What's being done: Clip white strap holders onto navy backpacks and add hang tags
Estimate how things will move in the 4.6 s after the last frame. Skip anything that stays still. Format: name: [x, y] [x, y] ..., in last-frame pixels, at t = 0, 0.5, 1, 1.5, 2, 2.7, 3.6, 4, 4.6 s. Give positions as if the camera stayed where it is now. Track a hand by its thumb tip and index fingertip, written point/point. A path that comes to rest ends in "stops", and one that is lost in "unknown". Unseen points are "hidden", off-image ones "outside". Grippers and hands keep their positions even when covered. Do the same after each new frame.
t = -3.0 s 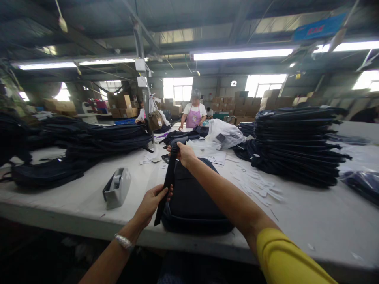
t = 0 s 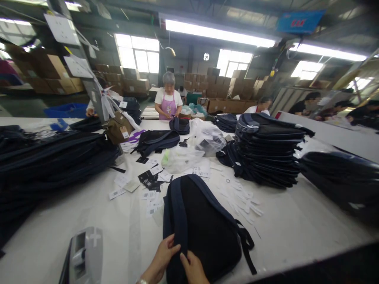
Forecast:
navy backpack with black back panel: [200, 227] [198, 222] [192, 228] [197, 232] [198, 224] [201, 221] stops
white strap holder: hidden hidden hidden [226, 191] [216, 203] [195, 249] [187, 250] [186, 254] [182, 253]
left hand: [184, 242]/[185, 231] [182, 242]/[180, 248] [176, 247]/[170, 242] [179, 251]/[171, 249] [181, 248]/[172, 244] [189, 246]/[182, 234] [190, 250]/[182, 251] [189, 249]/[185, 249] [188, 251]/[176, 245]
right hand: [181, 247]/[176, 247] [180, 250]/[176, 255] [214, 215]/[210, 219] [228, 198]/[228, 199] [220, 206]/[218, 209] [191, 253]/[194, 256] [198, 263]/[192, 259] [196, 260]/[193, 260] [197, 256]/[199, 249]

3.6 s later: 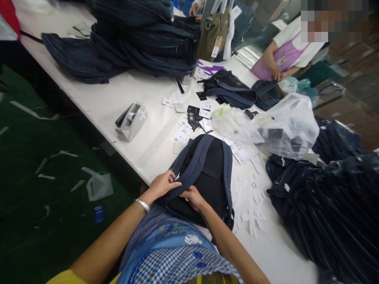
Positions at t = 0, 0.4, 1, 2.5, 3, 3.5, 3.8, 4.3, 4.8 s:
left hand: [180, 183]/[175, 178] [181, 182]/[178, 179] [179, 182]/[175, 171] [176, 179]/[176, 176] [176, 178]/[176, 175] [175, 177]/[175, 172] [174, 172]/[170, 169] [176, 177]/[177, 175] [178, 180]/[178, 178]
right hand: [180, 194]/[178, 188] [180, 192]/[177, 189] [181, 191]/[185, 190] [176, 179]/[176, 182] [176, 180]/[180, 177] [177, 181]/[176, 182] [180, 183]/[176, 186] [180, 180]/[176, 181] [178, 184]/[180, 183]

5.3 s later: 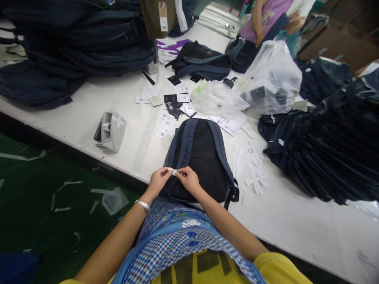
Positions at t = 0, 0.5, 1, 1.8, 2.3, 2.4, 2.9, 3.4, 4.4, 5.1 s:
navy backpack with black back panel: [198, 160] [197, 158] [199, 159] [198, 161] [197, 160] [198, 160] [197, 160] [197, 161] [187, 163] [247, 185]
left hand: [173, 170]/[174, 171] [177, 172]/[176, 173] [174, 170]/[174, 168] [172, 170]/[172, 169] [168, 169]/[168, 171] [168, 168]/[169, 171] [169, 175]/[170, 171] [170, 173]/[171, 173] [215, 195]/[213, 194] [275, 172]/[257, 166]
right hand: [177, 174]/[177, 174] [178, 173]/[180, 178] [172, 179]/[180, 175] [173, 179]/[178, 176] [175, 179]/[178, 175] [175, 175]/[177, 173] [170, 176]/[178, 170] [175, 168]/[174, 171] [227, 195]/[229, 187] [289, 159]/[272, 152]

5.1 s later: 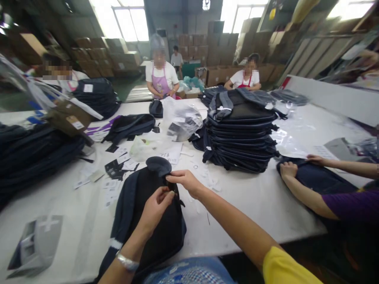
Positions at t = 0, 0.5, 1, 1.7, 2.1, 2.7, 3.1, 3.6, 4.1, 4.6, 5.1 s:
navy backpack with black back panel: [149, 217] [148, 222] [150, 225] [136, 225] [137, 221] [140, 217] [141, 215] [144, 212] stops
left hand: [172, 190]/[171, 189] [151, 183]/[153, 184] [134, 188]/[136, 183] [151, 179]/[147, 167] [160, 186]/[160, 182] [170, 202]/[172, 197] [173, 196]/[176, 193] [176, 208]/[180, 208] [177, 208]/[180, 207] [178, 203]/[181, 202] [177, 204]/[179, 205]
right hand: [167, 177]/[164, 176] [148, 161]/[145, 160] [153, 165]/[150, 162] [154, 166]/[151, 163] [152, 162]/[154, 160] [156, 168]/[158, 167] [157, 171]/[157, 169] [180, 188]/[180, 189] [185, 226]/[182, 221] [185, 219]/[186, 202] [183, 218]/[183, 205]

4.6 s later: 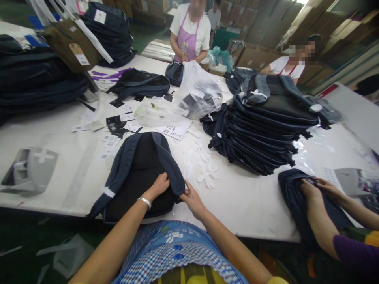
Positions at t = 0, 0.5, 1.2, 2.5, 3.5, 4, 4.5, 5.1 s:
left hand: [174, 178]/[176, 177] [173, 178]/[174, 180] [170, 188]/[169, 186] [148, 140]/[149, 130] [141, 148]/[145, 138] [141, 150]/[145, 139] [170, 181]/[171, 179] [168, 187]/[164, 183]
right hand: [178, 194]/[181, 179] [175, 192]/[177, 181] [180, 199]/[178, 188] [169, 176]/[166, 171] [170, 175]/[162, 174] [167, 182]/[166, 179] [171, 171]/[170, 170] [166, 177]/[166, 174]

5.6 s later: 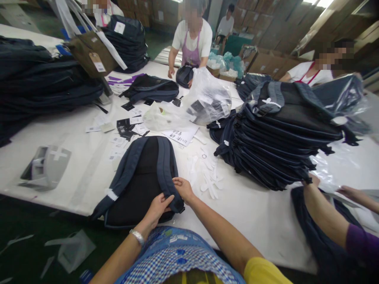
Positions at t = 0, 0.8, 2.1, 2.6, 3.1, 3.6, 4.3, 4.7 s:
navy backpack with black back panel: [144, 181] [142, 184] [137, 189] [135, 188] [135, 189] [136, 188] [138, 191] [139, 191]
white strap holder: hidden hidden hidden hidden [189, 166] [171, 189] [167, 209] [153, 210]
left hand: [176, 195]/[176, 193] [171, 202]/[170, 197] [163, 204]/[162, 201] [163, 204]/[164, 201] [162, 204]/[164, 201] [161, 205]/[164, 200] [161, 209]/[162, 204] [161, 210]/[157, 204]
right hand: [170, 186]/[172, 181] [171, 205]/[173, 195] [197, 169]/[199, 168] [189, 168]/[194, 169] [189, 174]/[188, 174] [172, 192]/[174, 192] [171, 213]/[168, 213] [168, 210]/[166, 208]

